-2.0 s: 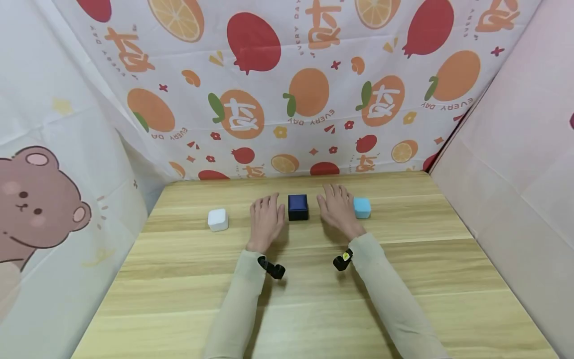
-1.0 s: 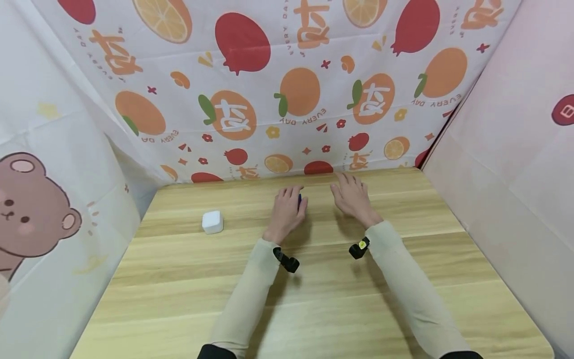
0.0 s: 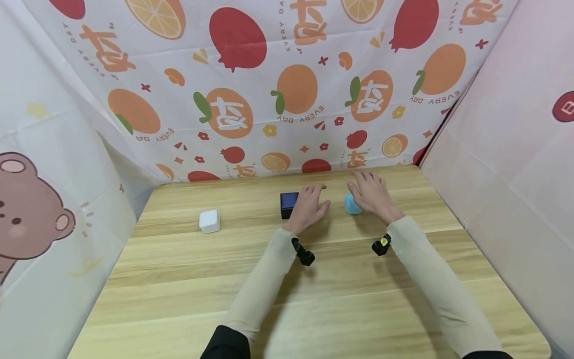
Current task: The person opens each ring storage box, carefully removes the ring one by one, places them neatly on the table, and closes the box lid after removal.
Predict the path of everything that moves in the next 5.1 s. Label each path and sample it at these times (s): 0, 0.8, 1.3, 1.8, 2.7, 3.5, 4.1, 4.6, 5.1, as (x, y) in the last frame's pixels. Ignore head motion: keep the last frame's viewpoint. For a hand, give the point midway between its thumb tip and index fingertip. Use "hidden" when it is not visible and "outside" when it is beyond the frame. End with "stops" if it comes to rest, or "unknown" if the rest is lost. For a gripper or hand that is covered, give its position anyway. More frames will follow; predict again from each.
left hand: (314, 194) (324, 200) (328, 203) (333, 204) (336, 203) stops
right hand: (336, 176) (343, 188) (342, 194) (342, 197) (340, 201) stops

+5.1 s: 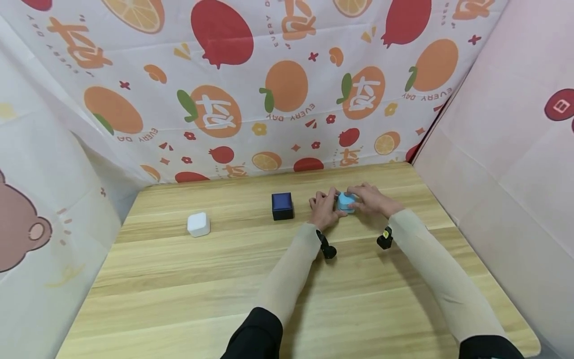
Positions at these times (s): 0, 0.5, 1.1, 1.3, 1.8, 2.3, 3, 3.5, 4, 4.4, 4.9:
right hand: (333, 202) (333, 202) (333, 202) (333, 202) (333, 201) (333, 199) (333, 198) (332, 196) (332, 194) stops

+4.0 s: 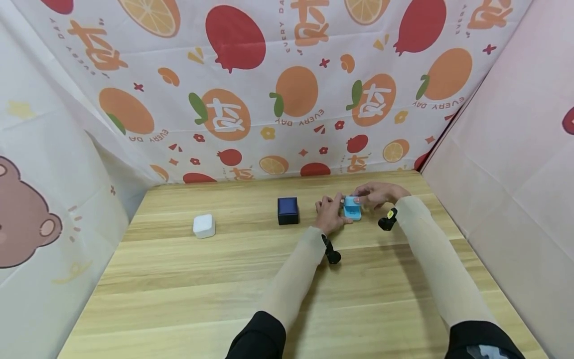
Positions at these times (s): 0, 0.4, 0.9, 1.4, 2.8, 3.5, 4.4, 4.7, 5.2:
right hand: (338, 200) (338, 199) (339, 196) (339, 194) (343, 180) (345, 196) (341, 213) stops

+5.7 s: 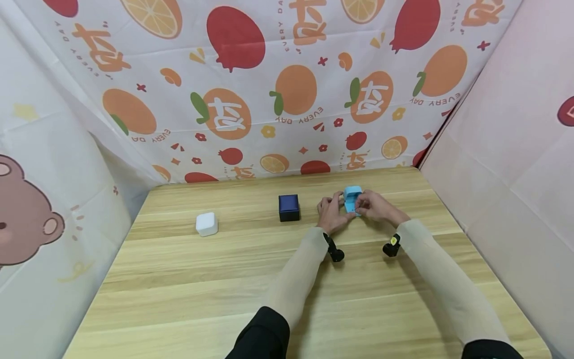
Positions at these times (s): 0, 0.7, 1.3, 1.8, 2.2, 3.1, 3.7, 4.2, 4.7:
small metal ring: hidden (357, 207) (362, 204) (363, 211) (363, 218) (360, 223) stops
right hand: (343, 212) (344, 210) (348, 207) (351, 215) (350, 219) (348, 224) stops

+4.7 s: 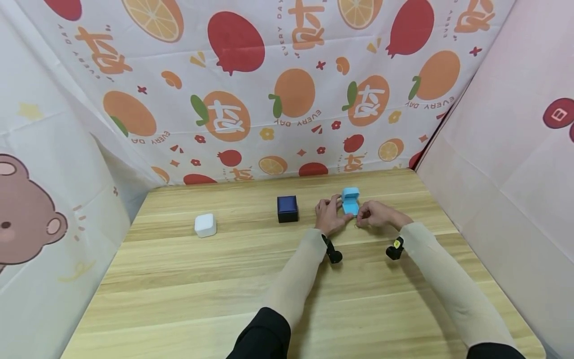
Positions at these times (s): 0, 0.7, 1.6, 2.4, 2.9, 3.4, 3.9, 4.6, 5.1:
left hand: (332, 204) (332, 205) (332, 204) (330, 204) (329, 204) (330, 207) (324, 204) (320, 183) (310, 178)
right hand: (345, 225) (346, 224) (344, 216) (344, 214) (344, 212) (346, 211) (345, 200) (339, 182) (333, 176)

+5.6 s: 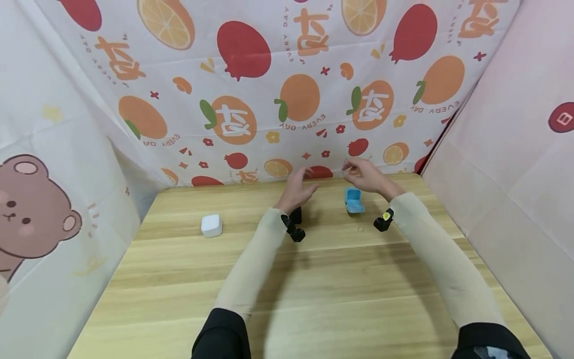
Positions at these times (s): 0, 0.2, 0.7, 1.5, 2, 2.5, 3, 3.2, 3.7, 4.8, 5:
left hand: (302, 179) (297, 180) (283, 181) (272, 189) (270, 197) (272, 204) (269, 211) stops
right hand: (328, 173) (325, 173) (314, 174) (301, 181) (293, 190) (290, 196) (287, 201) (286, 202) (284, 205) stops

